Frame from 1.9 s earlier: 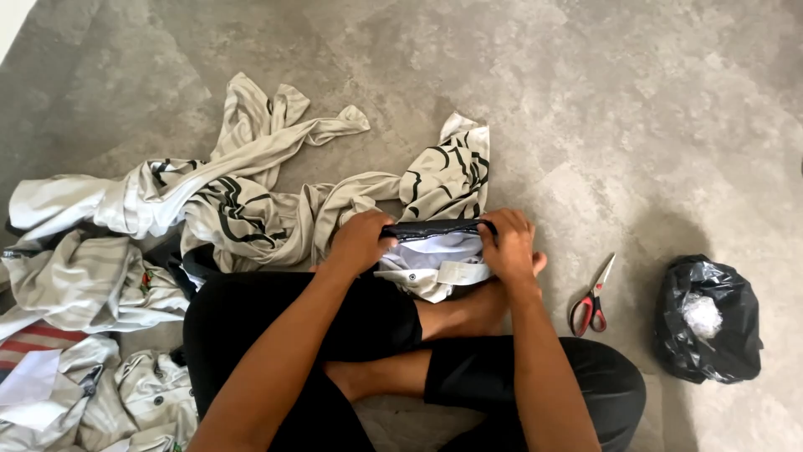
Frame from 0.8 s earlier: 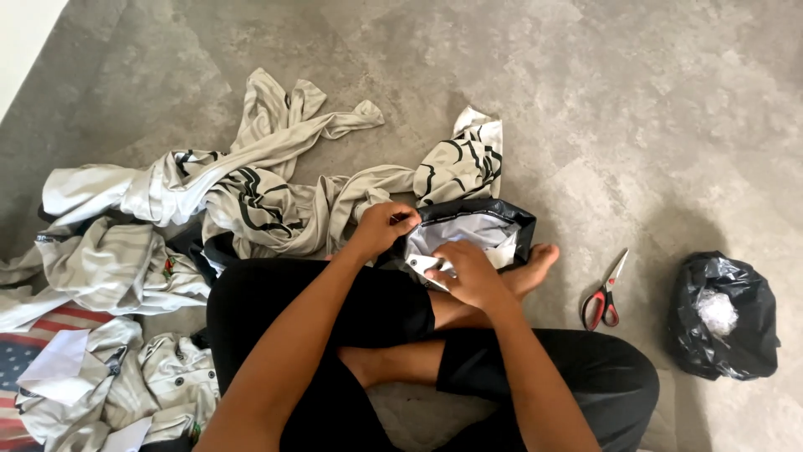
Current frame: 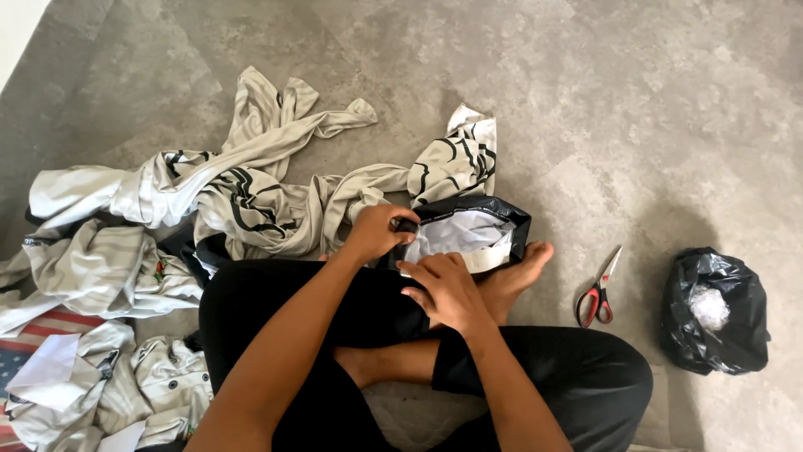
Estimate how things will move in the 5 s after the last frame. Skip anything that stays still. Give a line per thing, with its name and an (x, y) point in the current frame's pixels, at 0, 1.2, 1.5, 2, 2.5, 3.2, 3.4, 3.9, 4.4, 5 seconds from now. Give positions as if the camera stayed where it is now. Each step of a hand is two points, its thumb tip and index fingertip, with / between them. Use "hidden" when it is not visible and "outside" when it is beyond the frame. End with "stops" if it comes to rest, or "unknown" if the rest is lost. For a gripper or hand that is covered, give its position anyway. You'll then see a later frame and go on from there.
left hand: (414, 239)/(419, 218) (425, 238)/(423, 230) (433, 248)/(433, 234) (432, 247)/(430, 229) (422, 237)/(421, 227) (412, 225)/(409, 215) (426, 241)/(425, 226) (437, 249)/(435, 241) (430, 248)/(429, 232) (430, 239)/(426, 231)
right hand: (400, 288)/(400, 266) (454, 249)/(447, 238) (452, 257)/(452, 242) (446, 255)/(454, 240) (503, 251)/(501, 239) (477, 255)/(477, 250) (456, 258)/(457, 253) (442, 252)/(440, 243) (458, 243)/(466, 230) (444, 256)/(447, 254)

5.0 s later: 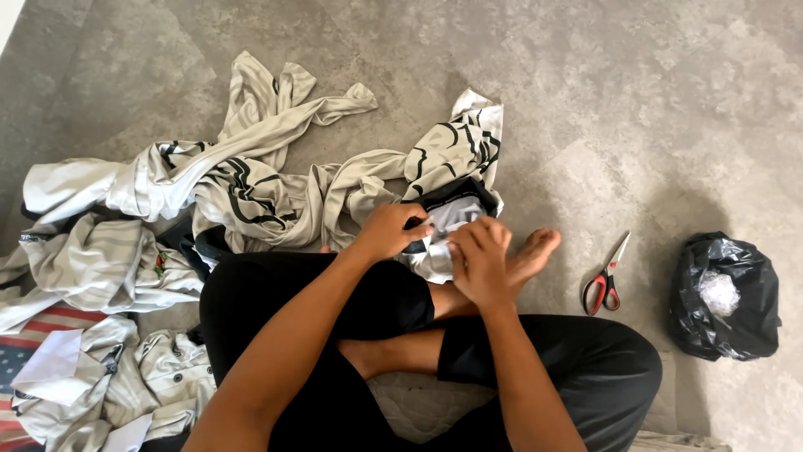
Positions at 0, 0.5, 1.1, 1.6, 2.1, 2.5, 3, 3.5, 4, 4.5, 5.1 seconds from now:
left hand: (433, 229)/(429, 221) (439, 256)/(438, 238) (440, 249)/(440, 238) (433, 238)/(435, 233) (435, 241)/(435, 235) (436, 243)/(434, 235) (434, 245)/(433, 227) (436, 247)/(438, 230) (438, 243)/(444, 232) (436, 243)/(438, 225) (435, 241)/(437, 222)
right hand: (447, 246)/(451, 243) (435, 239)/(435, 236) (453, 232)/(448, 219) (436, 237)/(437, 226) (436, 242)/(441, 231) (439, 239)/(443, 231) (438, 241)/(440, 241) (441, 243)/(440, 244) (444, 241)/(444, 242) stops

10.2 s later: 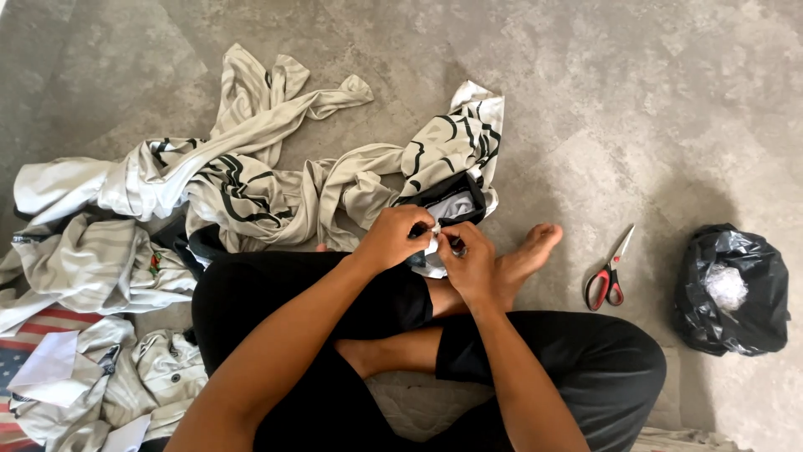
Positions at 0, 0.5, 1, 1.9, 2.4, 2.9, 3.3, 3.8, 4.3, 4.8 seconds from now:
left hand: (433, 234)/(433, 228) (432, 236)/(431, 228) (431, 230)/(438, 218) (436, 236)/(436, 225) (431, 233)/(435, 235) (436, 241)/(433, 230) (439, 235)/(437, 228) (425, 216)/(424, 200) (427, 241)/(424, 206) (425, 242)/(422, 220)
right hand: (439, 234)/(439, 234) (426, 242)/(435, 238) (433, 235)/(437, 230) (441, 235)/(443, 235) (440, 234)/(441, 234) (445, 232)/(444, 236) (443, 229)/(442, 231) (419, 254)/(435, 238) (439, 242)/(440, 235) (423, 255)/(436, 239)

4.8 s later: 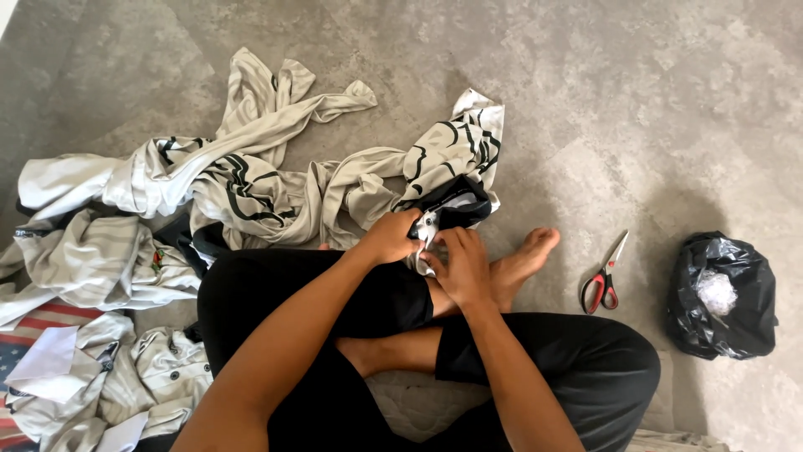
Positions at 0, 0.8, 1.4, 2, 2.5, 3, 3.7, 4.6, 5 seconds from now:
right hand: (423, 257)/(435, 241) (436, 245)/(437, 241) (435, 244)/(432, 243) (434, 240)/(436, 236) (434, 241)/(437, 234) stops

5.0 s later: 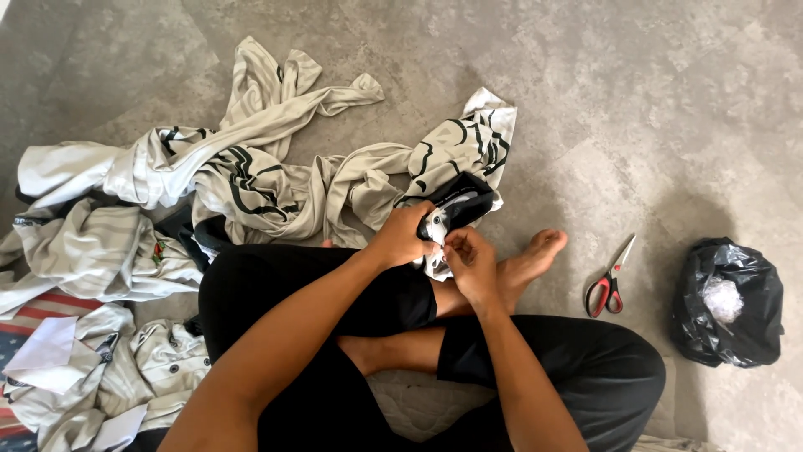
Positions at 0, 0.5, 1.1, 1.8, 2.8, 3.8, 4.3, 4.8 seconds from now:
left hand: (441, 247)/(439, 217) (440, 240)/(437, 213) (444, 243)/(437, 216) (443, 236)/(435, 208) (442, 226)/(439, 230) (448, 237)/(442, 217) (442, 241)/(438, 212) (443, 245)/(442, 215)

